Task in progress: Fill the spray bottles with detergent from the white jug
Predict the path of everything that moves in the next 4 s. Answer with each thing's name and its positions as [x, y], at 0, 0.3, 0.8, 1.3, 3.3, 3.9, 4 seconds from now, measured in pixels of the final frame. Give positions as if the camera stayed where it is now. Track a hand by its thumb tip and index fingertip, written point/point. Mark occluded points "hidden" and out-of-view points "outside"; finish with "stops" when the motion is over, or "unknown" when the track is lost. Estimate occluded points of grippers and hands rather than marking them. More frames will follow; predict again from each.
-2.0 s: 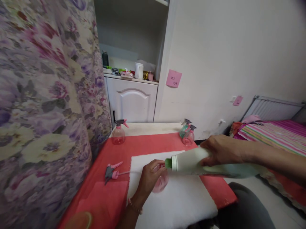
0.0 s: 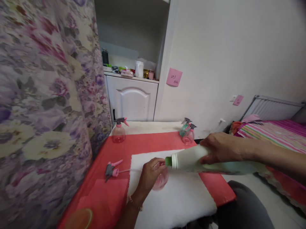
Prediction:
white detergent jug with green spout: [213, 161] [212, 162] [212, 171] [199, 157] [168, 145] stops
grey and pink trigger spray head: [112, 170] [112, 170] [112, 170] [112, 170] [117, 163] [133, 186] [133, 186]
left hand: [166, 166]/[167, 163] [165, 166]/[167, 163] [164, 166]/[166, 163] [163, 165]/[164, 163] [116, 172]/[120, 166] [130, 205]/[134, 189] [128, 207]/[133, 189]
right hand: [204, 161]/[209, 157] [203, 162]/[209, 159] [204, 167]/[209, 167] [196, 148]/[200, 150] [176, 199]/[175, 188] [159, 187]/[159, 162] [160, 188]/[160, 164]

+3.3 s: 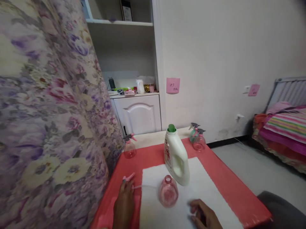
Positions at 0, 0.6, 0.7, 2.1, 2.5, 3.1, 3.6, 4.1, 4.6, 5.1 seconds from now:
clear pink spray bottle body: [168, 192] [168, 190] [169, 191] [197, 207] [196, 205] [197, 205] [197, 207] [199, 207] [197, 206] [197, 204]
grey and pink trigger spray head: [127, 181] [145, 203] [144, 203] hidden [156, 197] [210, 170] [214, 181] [213, 181] [209, 181] [210, 181]
left hand: [129, 189]/[133, 182] [145, 222]/[149, 205] [144, 224]/[148, 205] unknown
right hand: [192, 217]/[189, 204] [171, 203]/[169, 175] [172, 204]/[169, 177] [198, 212]/[197, 189] [200, 213]/[197, 189] [198, 210]/[197, 188] [198, 213]/[197, 188] [199, 215]/[197, 188] [196, 214]/[196, 187] [194, 210]/[195, 188]

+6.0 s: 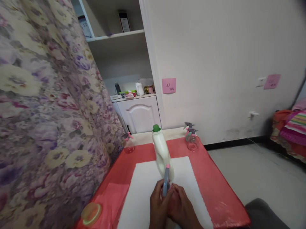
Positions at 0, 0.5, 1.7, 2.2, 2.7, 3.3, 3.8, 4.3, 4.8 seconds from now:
left hand: [172, 189]/[170, 183] [170, 190]/[169, 179] [169, 189]/[167, 183] [168, 190]/[169, 184] [169, 189]/[168, 182] [166, 188]/[169, 180] [166, 188]/[168, 181] [166, 187]/[169, 178] [164, 191]/[166, 182]

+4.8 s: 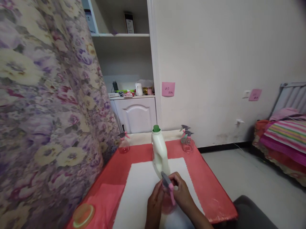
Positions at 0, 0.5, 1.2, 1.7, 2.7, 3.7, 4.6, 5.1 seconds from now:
left hand: [163, 189]/[164, 181] [165, 192]/[164, 181] [164, 193]/[163, 182] [165, 193]/[164, 181] [165, 193]/[163, 183] [165, 193]/[163, 183] [166, 193]/[163, 183] [168, 203]/[161, 184]
right hand: [166, 186]/[167, 184] [163, 188]/[167, 183] [165, 188]/[168, 186] [167, 188]/[166, 189] [167, 190]/[166, 189] [166, 192]/[165, 184] [166, 192]/[165, 187] [171, 216]/[169, 185]

